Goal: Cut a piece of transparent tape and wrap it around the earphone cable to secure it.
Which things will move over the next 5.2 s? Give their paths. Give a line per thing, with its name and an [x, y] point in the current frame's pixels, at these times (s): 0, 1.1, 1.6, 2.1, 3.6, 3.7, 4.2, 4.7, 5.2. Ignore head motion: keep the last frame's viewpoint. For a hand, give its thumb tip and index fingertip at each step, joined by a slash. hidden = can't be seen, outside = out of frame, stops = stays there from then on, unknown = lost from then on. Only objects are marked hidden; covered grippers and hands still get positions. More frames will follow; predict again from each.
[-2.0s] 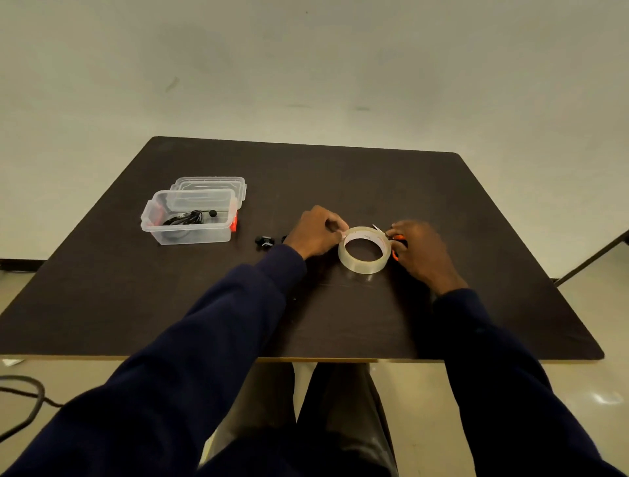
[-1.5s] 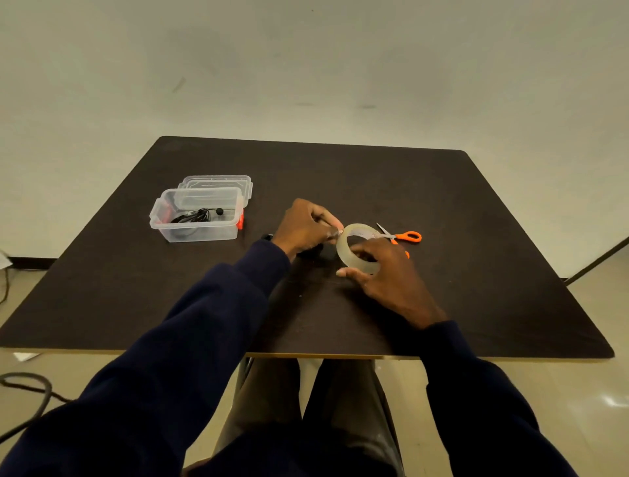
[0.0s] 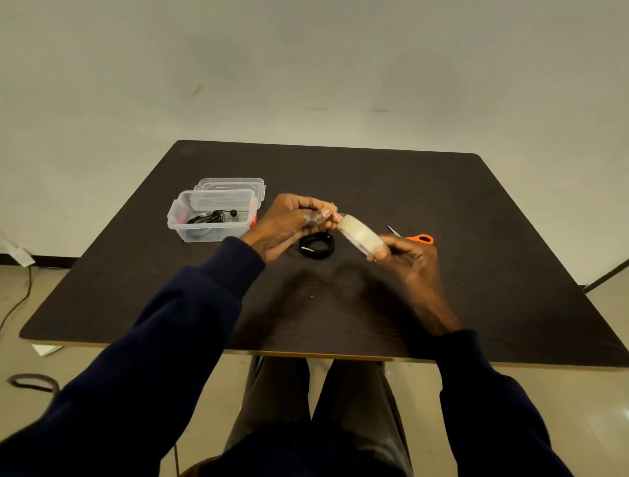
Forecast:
roll of transparent tape: [362, 237] [357, 246] [354, 241] [350, 243] [354, 246] [354, 246] [355, 247] [354, 247] [348, 249]
orange-handled scissors: [409, 239] [409, 239] [408, 242] [406, 246] [383, 224] stops
left hand: [328, 216]/[335, 215] [351, 180]/[345, 183] [355, 185]/[351, 185] [356, 213]/[351, 176] [355, 203]/[356, 202] stops
right hand: [374, 249]/[366, 248] [357, 246]/[347, 260] [412, 256]/[412, 245] [418, 255]/[421, 247] [391, 239]/[380, 218] [390, 236]/[379, 217] [389, 227]/[379, 220] [392, 229]/[381, 223] [392, 230]/[382, 225]

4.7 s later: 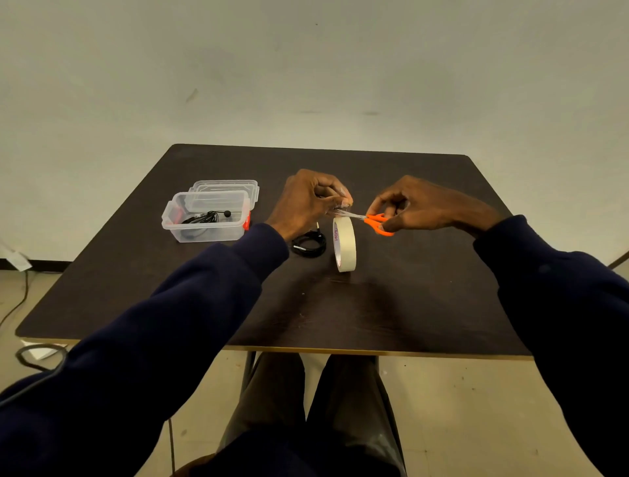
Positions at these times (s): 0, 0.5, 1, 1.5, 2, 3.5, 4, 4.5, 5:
roll of transparent tape: [344, 244] [338, 246] [336, 248] [337, 248] [336, 249] [336, 261] [343, 264] [380, 207] [420, 206]
orange-handled scissors: [370, 220] [369, 221] [380, 224] [394, 239] hidden hidden [378, 241] stops
piece of transparent tape: hidden [340, 210] [339, 207] [339, 207] [336, 207] [319, 229] [325, 223] [304, 208] [295, 228]
left hand: [343, 201]/[344, 200] [346, 202]/[346, 199] [342, 202]/[342, 199] [341, 202]/[341, 198] [340, 202]/[339, 198] [327, 221]/[320, 217] [326, 215]/[323, 213] [310, 201]/[321, 206] [285, 216]/[295, 222]
right hand: [380, 227]/[369, 220] [380, 227]/[371, 222] [391, 237]/[380, 226] [400, 248]/[401, 253] [335, 218]/[339, 217] [350, 229]/[352, 235] [346, 244]/[341, 249] [369, 223]/[381, 213] [376, 206]/[379, 202]

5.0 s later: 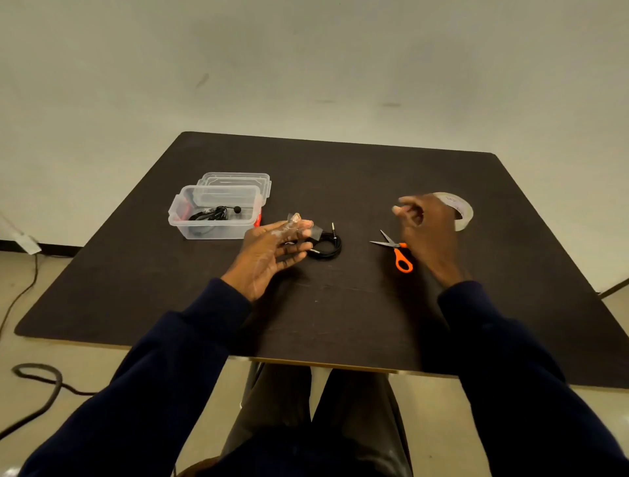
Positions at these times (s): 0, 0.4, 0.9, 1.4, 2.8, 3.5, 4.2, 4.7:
orange-handled scissors: [397, 248] [396, 244] [431, 244] stops
piece of transparent tape: [310, 231] [304, 236] [319, 237] [314, 221] [344, 226] [330, 223] [330, 227] [329, 218]
coiled black earphones: [324, 246] [324, 246] [324, 246] [324, 246] [321, 234] [312, 235] [314, 235] [321, 235]
left hand: [300, 218]/[310, 224] [291, 224]/[303, 230] [311, 229]/[317, 230] [315, 226]/[323, 224] [323, 237]/[322, 235] [323, 236]/[324, 225] [321, 232]/[325, 222] [316, 222]/[323, 218]
right hand: [399, 209]/[401, 204] [390, 244]/[395, 239] [398, 227]/[392, 224] [325, 237]/[325, 232] [351, 235]/[352, 239] [336, 228]/[339, 233] [333, 230]/[339, 235] [328, 224]/[328, 229]

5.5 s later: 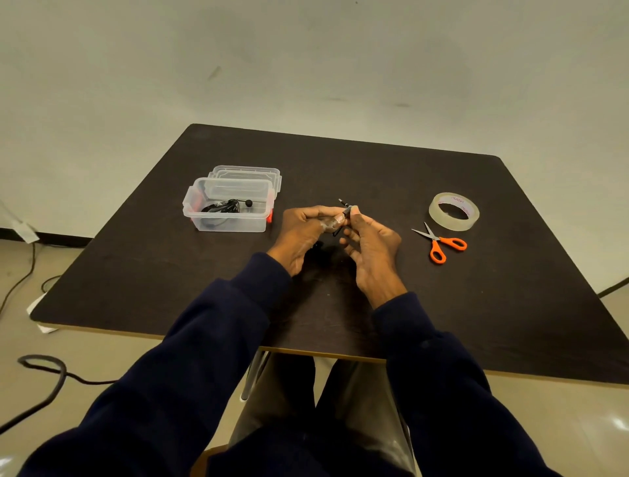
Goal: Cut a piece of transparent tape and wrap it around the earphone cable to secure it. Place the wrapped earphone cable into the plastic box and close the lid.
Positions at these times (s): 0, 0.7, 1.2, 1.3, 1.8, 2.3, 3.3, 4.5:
coiled black earphones: [335, 228] [340, 231] [339, 226] [341, 224] [328, 221] [261, 199] [306, 180] [305, 224]
clear plastic box with red latches: [229, 206] [229, 206] [229, 206] [229, 206] [229, 206] [233, 207] [309, 228] [312, 229]
left hand: [339, 223]/[343, 212] [346, 231]/[337, 219] [350, 234]/[335, 218] [351, 235]/[338, 218] [276, 210]/[277, 213] [202, 192]/[201, 183] [265, 220]/[272, 215] [274, 219]/[276, 214]
right hand: [349, 214]/[347, 217] [346, 210]/[341, 220] [346, 215]/[349, 223] [347, 214]/[349, 221] [343, 200]/[351, 200] [301, 186]/[303, 181] [333, 173]/[338, 169] [330, 240]/[312, 222]

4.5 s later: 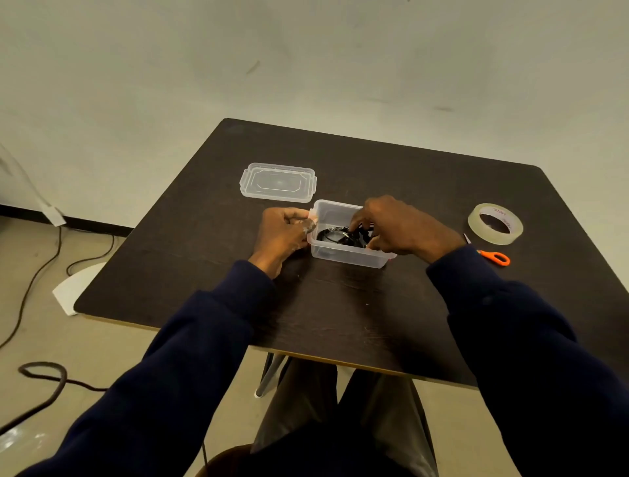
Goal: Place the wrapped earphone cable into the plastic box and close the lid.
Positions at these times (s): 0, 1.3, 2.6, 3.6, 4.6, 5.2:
coiled black earphones: [363, 235] [387, 240] [387, 240] [399, 256] stops
clear plastic box with red latches: [352, 235] [353, 236] [371, 249] [374, 255] [378, 255] [380, 256]
clear plastic lid: [278, 183] [278, 183] [339, 206] stops
coiled black earphones: [334, 236] [334, 236] [334, 236] [360, 249] stops
left hand: [314, 223]/[317, 218] [271, 197]/[270, 193] [305, 208]/[299, 207] [355, 233]/[344, 225] [344, 245]/[338, 214] [297, 205]/[284, 192]
right hand: [370, 247]/[352, 227] [385, 213]/[382, 211] [394, 224]/[391, 215] [395, 244]/[392, 235] [396, 252]/[397, 241] [399, 232]/[405, 225]

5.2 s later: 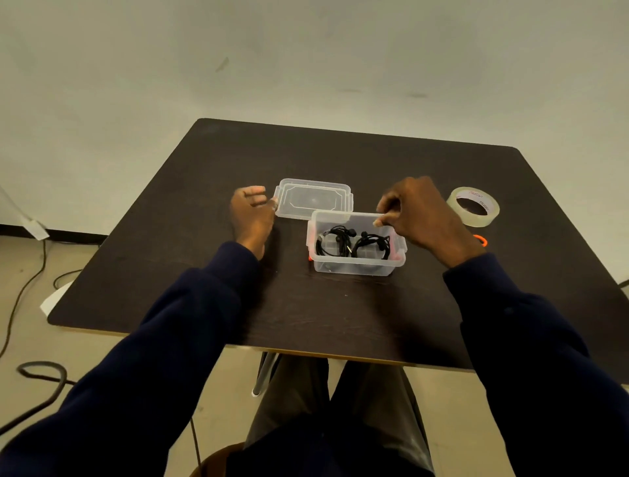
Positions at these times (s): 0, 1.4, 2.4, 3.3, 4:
clear plastic lid: [313, 199] [348, 190] [354, 233] stops
left hand: [272, 201]/[259, 189] [299, 201]/[299, 185] [312, 229]/[305, 218] [310, 230]/[307, 229] [326, 246]/[308, 220]
right hand: [374, 221]/[379, 214] [388, 187]/[386, 166] [402, 226]/[404, 218] [396, 235]/[396, 235] [391, 244]/[405, 227]

